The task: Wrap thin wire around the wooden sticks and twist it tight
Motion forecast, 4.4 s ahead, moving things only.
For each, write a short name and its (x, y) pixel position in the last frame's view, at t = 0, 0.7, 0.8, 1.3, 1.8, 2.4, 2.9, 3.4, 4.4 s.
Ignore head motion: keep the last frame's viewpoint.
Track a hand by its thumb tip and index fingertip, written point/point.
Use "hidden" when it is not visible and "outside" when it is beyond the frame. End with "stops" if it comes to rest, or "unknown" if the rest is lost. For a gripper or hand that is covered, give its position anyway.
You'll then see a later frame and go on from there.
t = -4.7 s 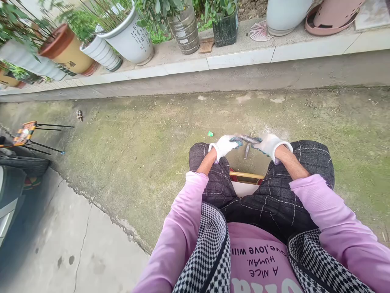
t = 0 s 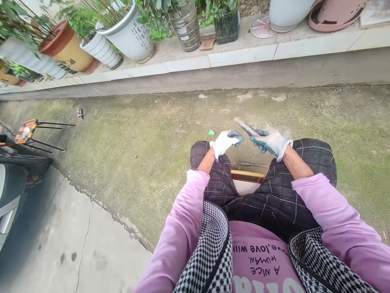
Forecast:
thick wooden stick wrapped with wire: (252, 133) (247, 156) (250, 147) (249, 152) (254, 132) (252, 139) (250, 144) (253, 137) (251, 136)
thin wooden stick with wire: (251, 164) (248, 161) (248, 161) (245, 159) (243, 158) (241, 156) (240, 154) (240, 152) hidden
right hand: (244, 140)/(250, 138) (253, 161)/(257, 160) (253, 154)/(256, 154) (252, 160)/(253, 157) (247, 139)/(251, 137) unknown

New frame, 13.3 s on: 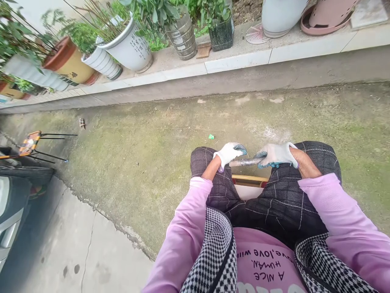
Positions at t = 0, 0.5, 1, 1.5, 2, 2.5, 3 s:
thick wooden stick wrapped with wire: (249, 162) (251, 152) (255, 135) (253, 150) (254, 144) (253, 144) (252, 153)
thin wooden stick with wire: (241, 156) (242, 153) (245, 156) (248, 159) (251, 162) (254, 164) hidden
right hand: (256, 166)/(260, 165) (257, 157)/(259, 156) (255, 143)/(256, 144) (257, 159)/(258, 157) (254, 150)/(259, 150) (254, 154)/(255, 152) (248, 154)/(253, 155)

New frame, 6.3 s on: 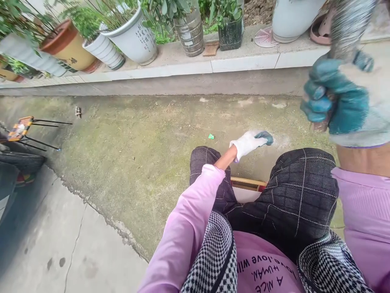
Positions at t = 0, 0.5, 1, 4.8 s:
thin wooden stick with wire: hidden hidden (237, 148) (244, 156)
left hand: (267, 141)/(271, 145) (218, 146)/(219, 143) (246, 132)/(249, 115) (246, 151)/(248, 153)

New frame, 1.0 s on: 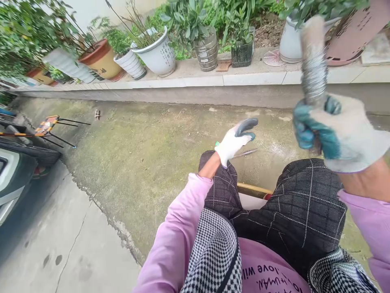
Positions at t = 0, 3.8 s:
thin wooden stick with wire: (246, 153) (251, 163)
left hand: (254, 138)/(257, 123) (253, 158)/(255, 160)

